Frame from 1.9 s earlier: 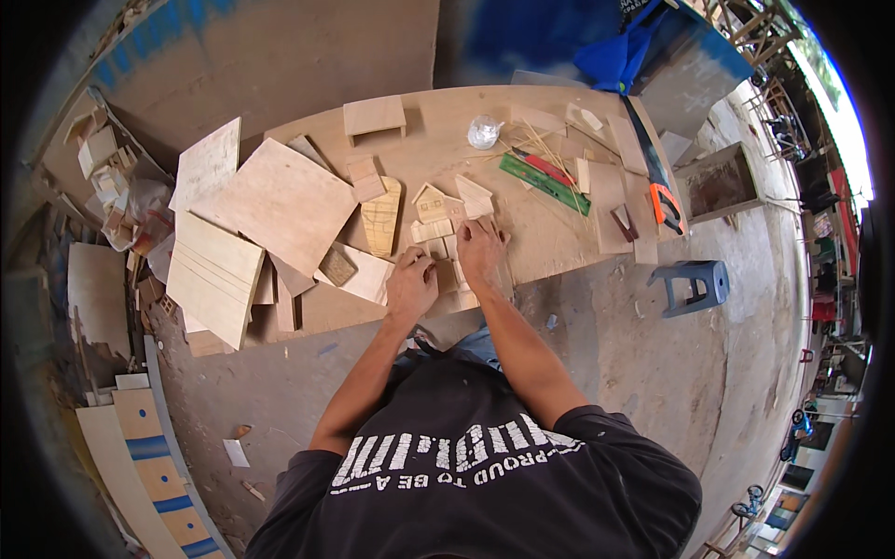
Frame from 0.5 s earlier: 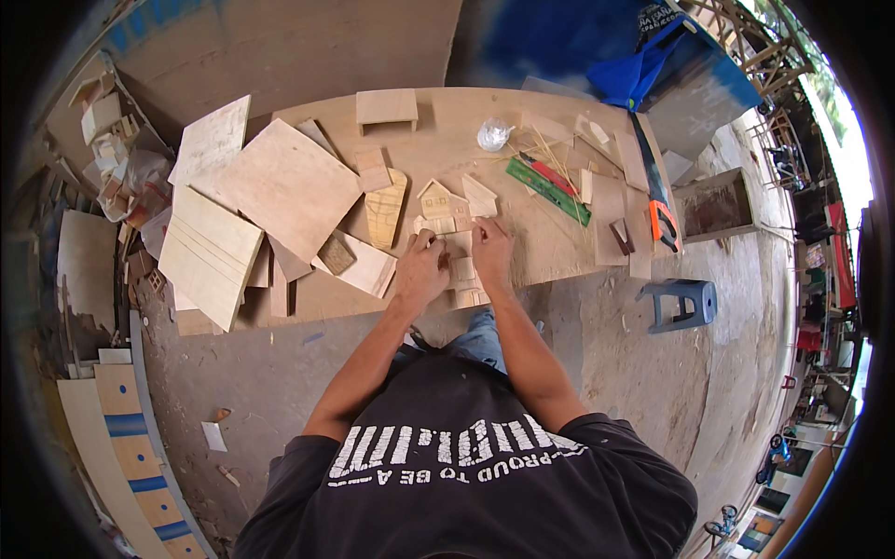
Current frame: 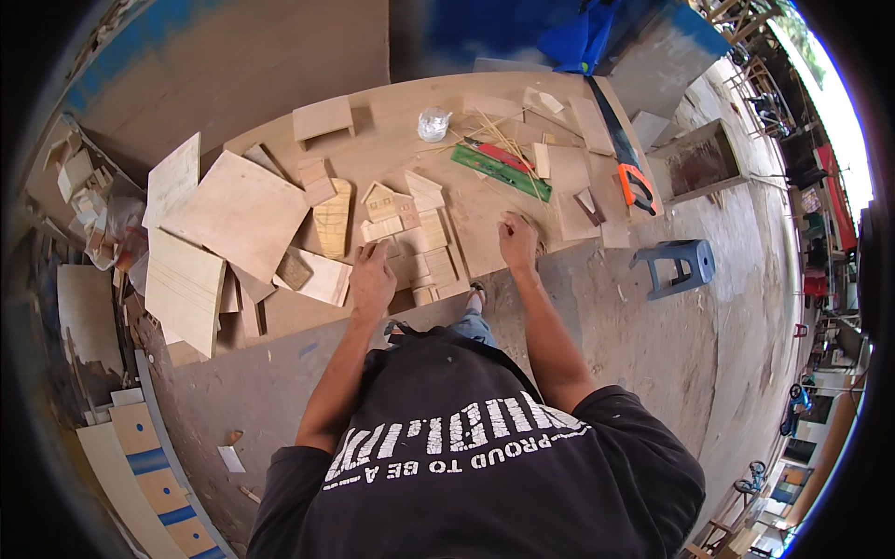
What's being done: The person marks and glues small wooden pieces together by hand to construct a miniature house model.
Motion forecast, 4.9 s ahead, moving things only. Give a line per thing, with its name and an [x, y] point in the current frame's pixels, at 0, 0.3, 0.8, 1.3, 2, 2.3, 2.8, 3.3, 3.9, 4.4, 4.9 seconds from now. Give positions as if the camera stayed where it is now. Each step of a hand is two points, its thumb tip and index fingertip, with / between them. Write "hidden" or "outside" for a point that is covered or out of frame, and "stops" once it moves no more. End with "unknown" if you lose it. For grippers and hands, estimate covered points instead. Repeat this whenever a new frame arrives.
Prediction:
thin wooden marking stick: hidden hidden [494, 216] [462, 227] [456, 232] stops
left hand: [383, 258]/[387, 243] [396, 251]/[397, 236] [405, 249]/[407, 229] [409, 252]/[411, 225] [408, 254]/[409, 225] [406, 251]/[408, 226] stops
right hand: [503, 220]/[504, 218] [513, 203]/[511, 200] [469, 204]/[464, 205] [432, 220]/[429, 222] stops

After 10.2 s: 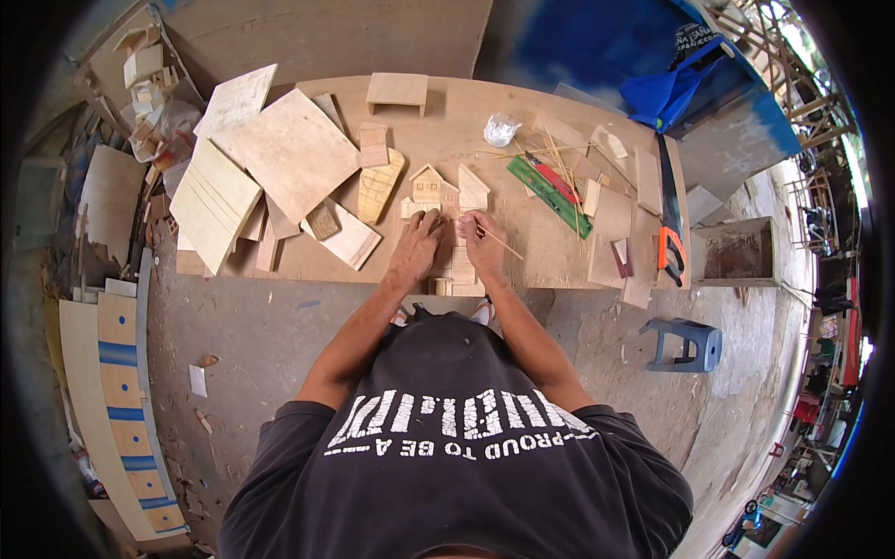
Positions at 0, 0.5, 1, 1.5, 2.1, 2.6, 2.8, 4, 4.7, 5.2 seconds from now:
thin wooden marking stick: [495, 239] [493, 238] [492, 237] [491, 236] [496, 239] [492, 238] [492, 238] [561, 255] [561, 232] [500, 219]
left hand: [437, 240]/[444, 220] [435, 243]/[443, 221] [436, 242]/[444, 220] [437, 241]/[443, 221] [435, 243]/[443, 221] [437, 241]/[441, 225] [437, 242]/[441, 226] [418, 282]/[416, 280] [447, 284]/[444, 282] [446, 250]/[445, 221]
right hand: [466, 218]/[463, 216] [466, 217]/[463, 218] [467, 217]/[463, 218] [466, 218]/[462, 217] [468, 218]/[464, 217] [466, 218]/[463, 217] [466, 218]/[463, 217] [542, 253]/[545, 260] [534, 244]/[528, 251] [471, 208]/[465, 211]

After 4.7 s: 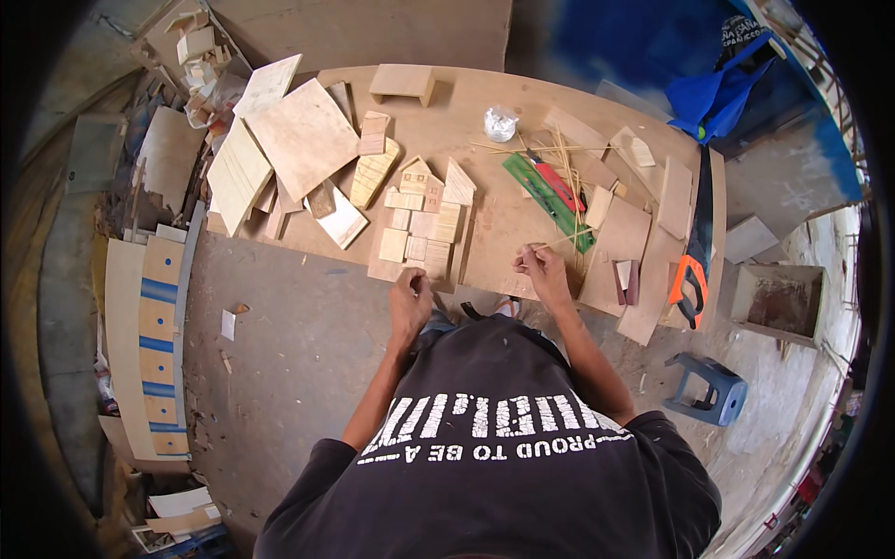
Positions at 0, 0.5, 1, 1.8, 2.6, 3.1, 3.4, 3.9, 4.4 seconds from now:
thin wooden marking stick: [557, 242] [490, 218] stops
left hand: [424, 276]/[423, 273] [431, 242]/[432, 213] [435, 242]/[436, 213] [435, 240]/[436, 211] [435, 241]/[436, 210] [436, 239]/[437, 211] [434, 238]/[437, 208] stops
right hand: [522, 250]/[518, 256] [461, 204]/[457, 206] stops

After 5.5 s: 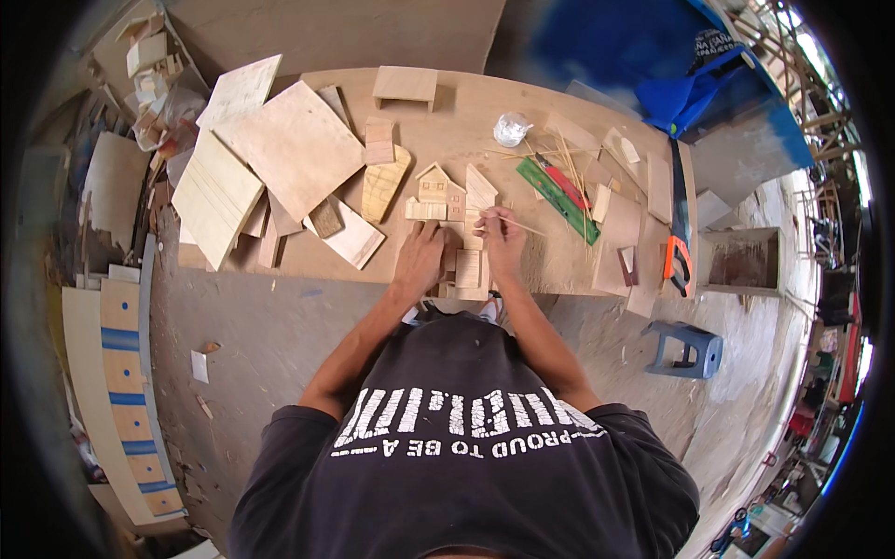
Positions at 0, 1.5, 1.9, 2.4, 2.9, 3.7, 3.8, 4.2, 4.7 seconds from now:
thin wooden glue applicator stick: hidden hidden hidden hidden hidden hidden hidden [544, 151] [538, 128]
tiny wooden piece: hidden hidden [501, 258] [488, 261] [457, 222] [457, 221] [456, 222] [465, 242] [474, 260]
left hand: [446, 251]/[443, 236] [471, 318]/[465, 315] [505, 266]/[502, 255] [490, 268]/[485, 260] [466, 237]/[461, 232] [466, 238]/[461, 233] [465, 239]/[460, 234] [467, 248]/[460, 240] [476, 266]/[467, 256]
right hand: [494, 213]/[488, 213] [511, 232]/[513, 227] [509, 258]/[505, 256] [497, 263]/[494, 262] [514, 232]/[514, 231] [516, 236]/[516, 237] [517, 236]/[516, 238] [534, 149]/[536, 140] [516, 126]/[514, 119]

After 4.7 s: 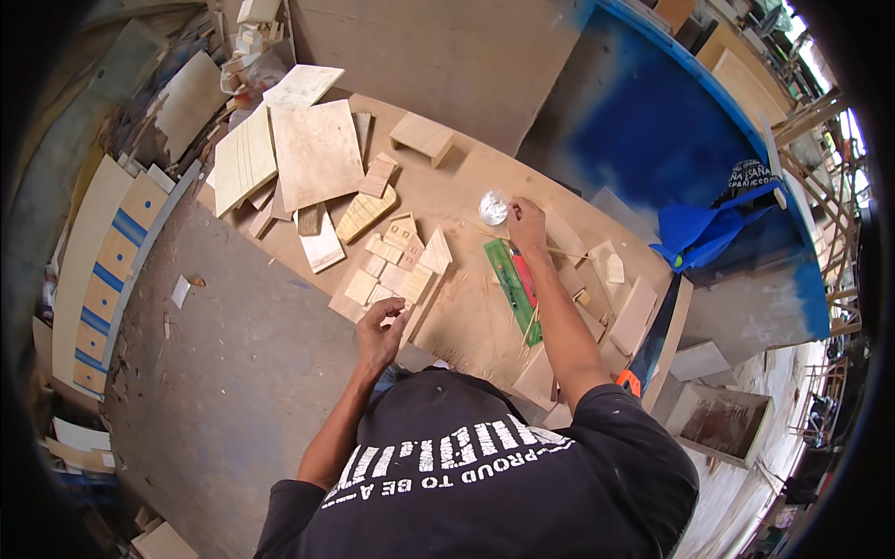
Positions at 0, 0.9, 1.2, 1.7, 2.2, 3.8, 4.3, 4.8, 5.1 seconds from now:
thin wooden glue applicator stick: [529, 217] [540, 222] [523, 246] [522, 250] [520, 253] hidden hidden hidden hidden
tiny wooden piece: [406, 309] [450, 236] [463, 239] [467, 244] [465, 246] [413, 298] [437, 331] [424, 326] [414, 313]
left hand: [405, 315]/[401, 303] [449, 242]/[448, 235] [460, 246]/[459, 237] [465, 252]/[463, 244] [463, 253]/[461, 244] [416, 300]/[413, 298] [439, 332]/[436, 333] [420, 328]/[419, 323] [405, 318]/[408, 305]
right hand: [507, 208]/[510, 201] [531, 216]/[526, 212] [519, 248]/[514, 238] [513, 254]/[508, 246] [510, 257]/[505, 248] [452, 281]/[446, 268] [444, 340]/[441, 333] [435, 330]/[438, 325] [423, 320]/[426, 316]

